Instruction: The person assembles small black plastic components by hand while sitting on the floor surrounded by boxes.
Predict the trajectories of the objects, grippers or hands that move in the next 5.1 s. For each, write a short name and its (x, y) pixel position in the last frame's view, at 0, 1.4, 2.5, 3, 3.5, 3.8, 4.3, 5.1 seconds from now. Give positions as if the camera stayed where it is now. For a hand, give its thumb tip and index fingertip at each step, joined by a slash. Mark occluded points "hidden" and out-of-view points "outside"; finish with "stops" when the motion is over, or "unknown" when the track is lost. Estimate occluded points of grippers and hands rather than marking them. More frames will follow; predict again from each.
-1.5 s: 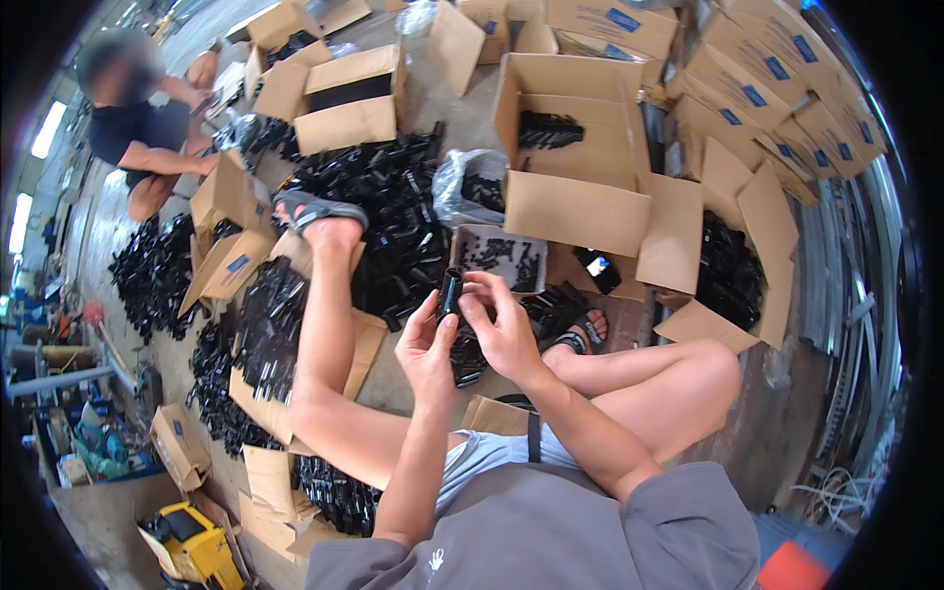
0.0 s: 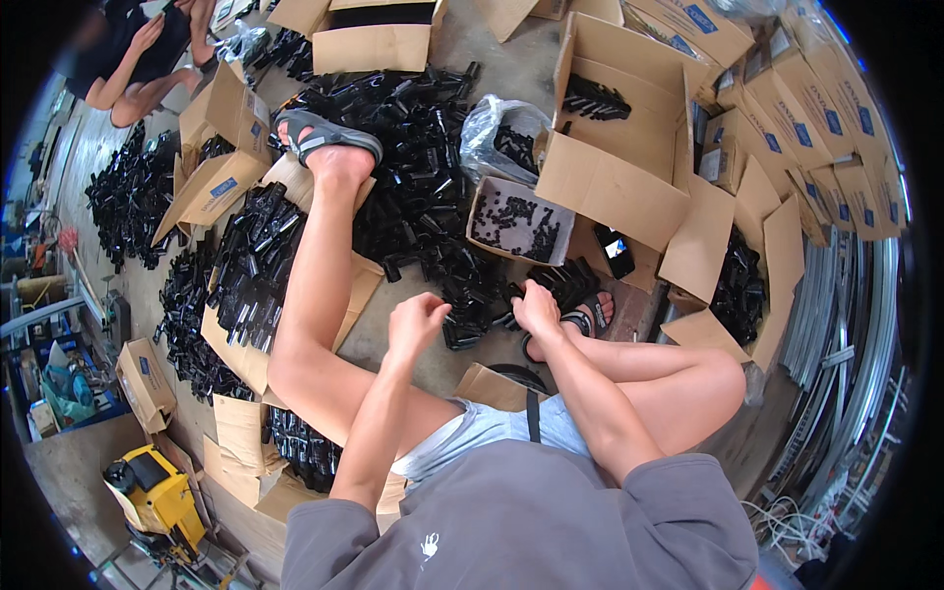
black pipe joint clamp: (515, 294) (463, 274) (478, 329) (475, 302) (465, 294) (452, 299) (419, 288) (426, 282)
left hand: (449, 306)/(441, 306) (475, 285)/(467, 272) (477, 345)/(476, 327) (472, 308)/(459, 275) (454, 288)/(446, 259) (439, 296)/(433, 270) (417, 282)/(414, 266) (427, 280)/(427, 267)
right hand: (518, 295)/(526, 287) (528, 262)/(532, 257) (484, 317)/(483, 306) (501, 281)/(494, 283) (498, 285)/(487, 285) (480, 292)/(472, 296) (517, 155)/(516, 156) (520, 142)/(529, 138)

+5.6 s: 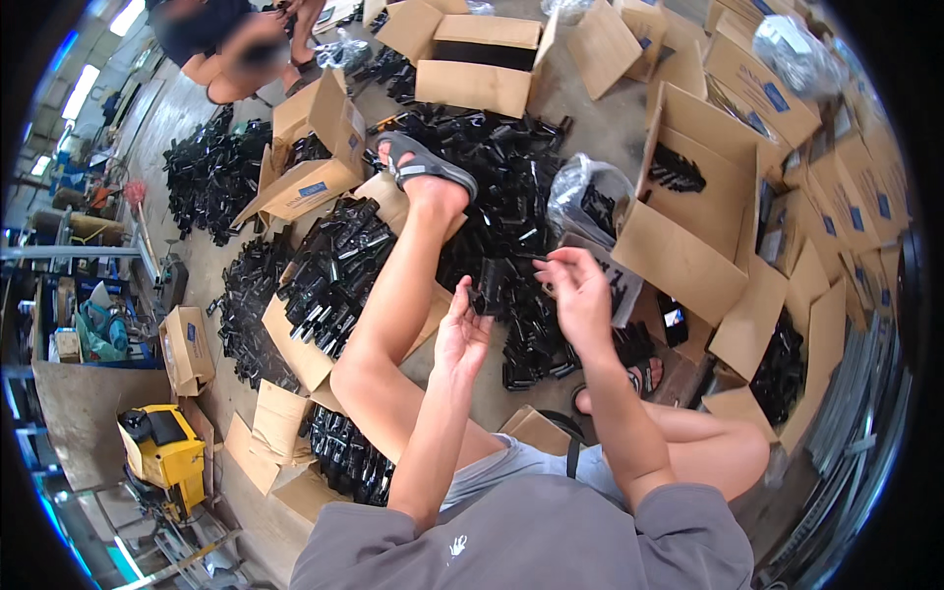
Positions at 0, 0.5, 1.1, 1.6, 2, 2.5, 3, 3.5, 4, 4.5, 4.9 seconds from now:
black pipe joint clamp: (488, 286) (498, 308) (536, 326) (521, 336) (502, 337) (491, 334) (503, 325) (515, 326) (512, 324) (513, 323) (520, 319)
black bolt: (533, 258) (523, 321) (535, 340) hidden hidden hidden hidden hidden hidden hidden hidden
small black nut: hidden hidden hidden hidden hidden hidden (572, 270) (532, 322) (526, 326) hidden hidden
left hand: (460, 290)/(471, 280) (457, 309)/(464, 290) (526, 357)/(508, 325) (496, 326)/(515, 318) (482, 332)/(502, 328) (473, 332)/(492, 325) (487, 323)/(492, 310) (500, 330)/(494, 309) (508, 335)/(499, 314) stops
right hand: (555, 262)/(552, 259) (527, 328)/(529, 319) (559, 334)/(553, 328) (528, 328)/(526, 322) (547, 292)/(552, 283) (586, 270)/(583, 264) (575, 271)/(574, 265) (540, 329)/(543, 317) (531, 334)/(534, 326) stops

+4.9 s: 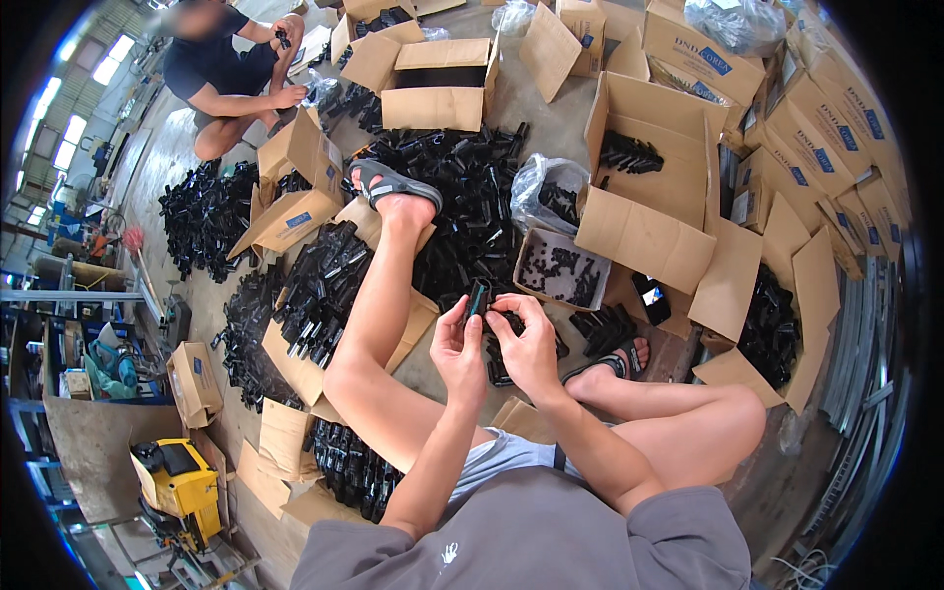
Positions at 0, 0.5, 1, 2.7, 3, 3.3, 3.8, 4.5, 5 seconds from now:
black pipe joint clamp: (479, 304) (478, 303) (475, 303) (459, 315) (464, 304) (464, 303) (450, 292) (454, 301) (493, 299)
left hand: (473, 318)/(463, 299) (471, 318)/(461, 297) (469, 317)/(460, 297) (443, 306)/(447, 293) (448, 295)/(456, 287) (450, 297)/(454, 287) (421, 293)/(437, 285) (423, 303)/(442, 290) (468, 304)/(449, 269)
right hand: (492, 314)/(499, 308) (491, 314)/(497, 309) (490, 313)/(497, 306) (555, 241)/(554, 245) (561, 194)/(564, 194) (566, 195)/(568, 199) (515, 222)/(522, 224) (493, 325)/(496, 315) (521, 315)/(519, 306)

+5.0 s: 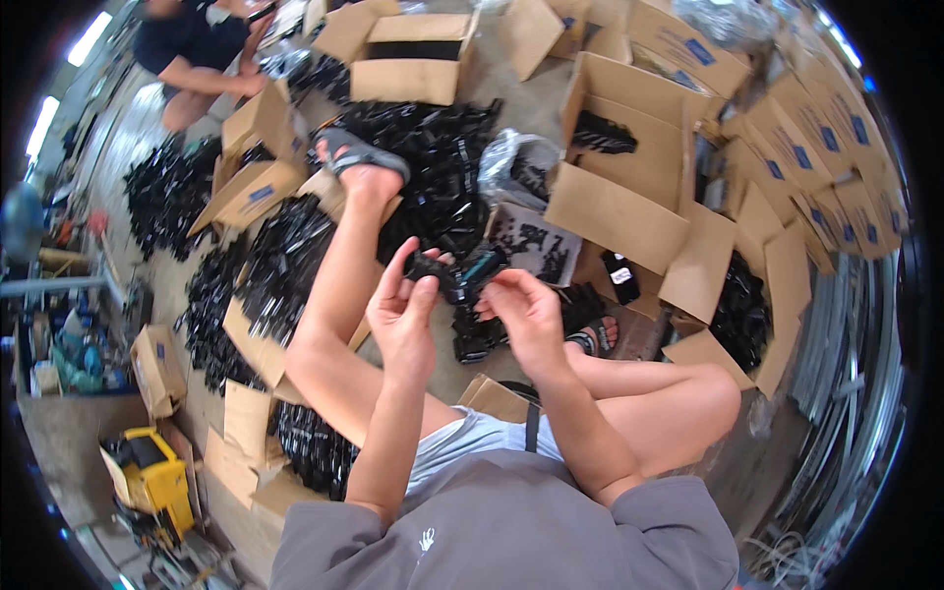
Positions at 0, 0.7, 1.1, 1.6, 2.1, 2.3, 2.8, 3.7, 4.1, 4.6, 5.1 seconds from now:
black pipe joint clamp: (456, 273) (462, 291) (460, 298) (469, 308) (462, 319) (455, 317) (459, 319) (433, 310) (444, 276) (443, 285) (444, 286)
small black nut: hidden hidden hidden hidden hidden hidden hidden (490, 236) (459, 282) (455, 292) hidden
left hand: (430, 278)/(408, 242) (443, 311)/(408, 257) (441, 318)/(407, 261) (454, 340)/(445, 299) (439, 312)/(454, 305) (438, 311)/(452, 309) (442, 311)/(457, 314) (418, 307)/(420, 303) (441, 290)/(432, 278) (442, 301)/(430, 291) (442, 302)/(430, 291)
right hand: (486, 289)/(483, 280) (496, 302)/(483, 295) (493, 311)/(478, 309) (486, 297)/(472, 305) (466, 297)/(468, 296) (503, 256)/(501, 260) (503, 246)/(504, 238) (493, 241)/(494, 236) (465, 289)/(466, 280) (462, 293)/(460, 290) (460, 297)/(457, 291)

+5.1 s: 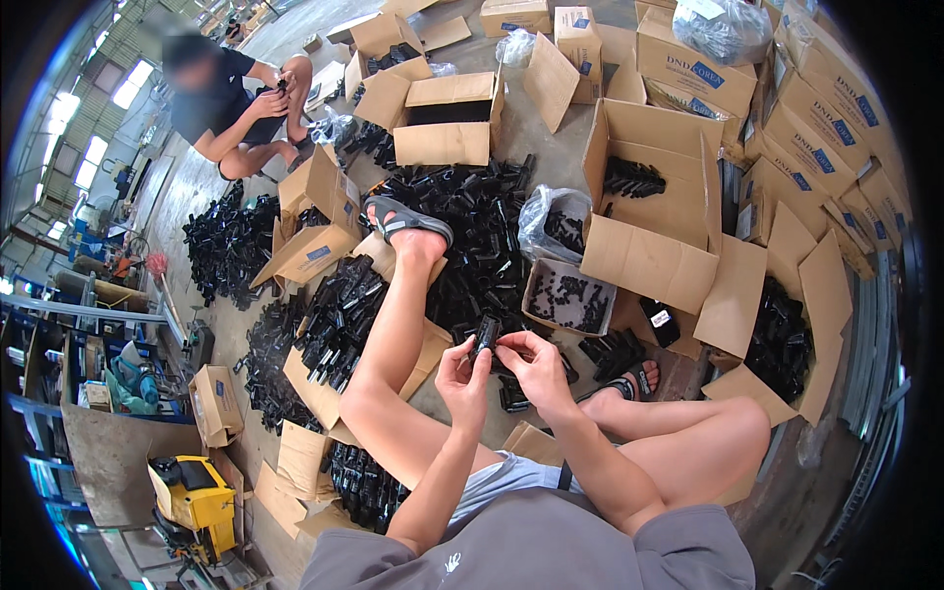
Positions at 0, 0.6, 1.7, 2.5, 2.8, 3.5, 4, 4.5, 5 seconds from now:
black pipe joint clamp: (487, 338) (485, 340) (491, 338) (511, 338) (596, 326) hidden hidden hidden hidden
black clamp half: hidden hidden hidden hidden hidden hidden (608, 362) (503, 360) (465, 339)
left hand: (484, 353)/(474, 343) (485, 352)/(473, 340) (490, 351)/(479, 338) (508, 348)/(493, 318) (505, 338)/(487, 301) (469, 352)/(470, 359) (488, 356)/(486, 352) (504, 369)/(517, 366) (471, 343)/(478, 339)
right hand: (500, 348)/(499, 343) (500, 350)/(499, 342) (504, 344)/(506, 337) (521, 341)/(506, 336) (629, 330)/(602, 318) (677, 323)/(663, 325) (607, 366)/(613, 367) (513, 367)/(508, 371) (545, 375)/(548, 362)

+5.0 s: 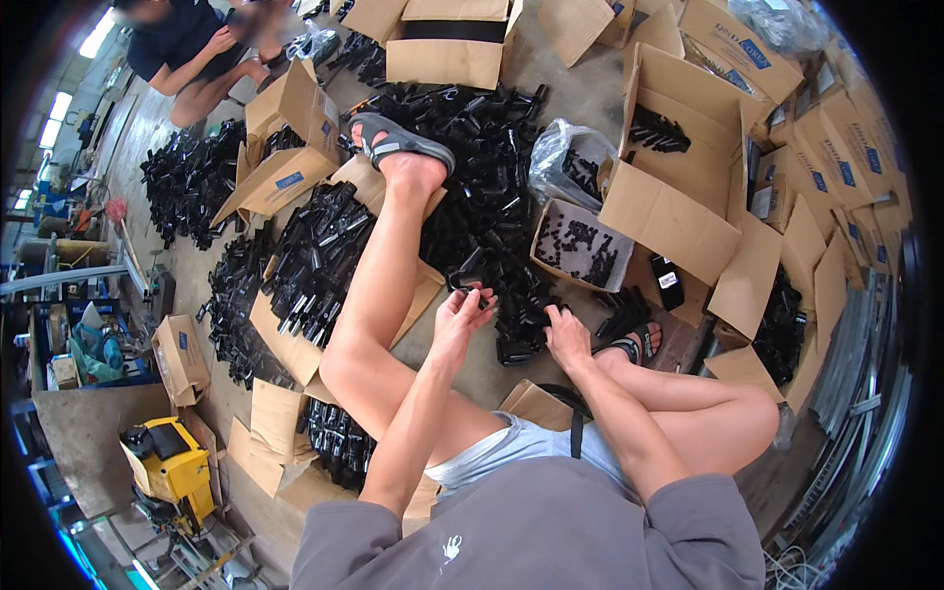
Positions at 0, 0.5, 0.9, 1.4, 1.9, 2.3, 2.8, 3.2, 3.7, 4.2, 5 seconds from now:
black clamp half: (468, 283) (473, 285) (503, 295) (510, 313) (521, 318) (519, 322) (512, 314) (517, 308) (503, 287) (506, 288) (512, 287)
black clamp half: (552, 310) (560, 315) (532, 308) (530, 303) (528, 308) (531, 311) (524, 303) (530, 297) (510, 278) stops
left hand: (476, 289)/(482, 284) (484, 293)/(484, 289) (504, 306)/(507, 293) (508, 320)/(516, 314) (518, 330)/(520, 323) (528, 339)/(529, 332) (520, 328)/(518, 324) (525, 327)/(522, 323) (503, 311)/(503, 297) (504, 301)/(503, 286) (508, 299)/(500, 293)
right hand: (547, 326)/(552, 313) (544, 323)/(550, 317) (538, 299)/(533, 304) (540, 289)/(528, 296) (541, 270)/(525, 293) (528, 280)/(529, 297) (526, 287)/(522, 293) (528, 288)/(530, 294) (558, 213)/(551, 220) (593, 162)/(593, 163) (589, 164)/(591, 159)

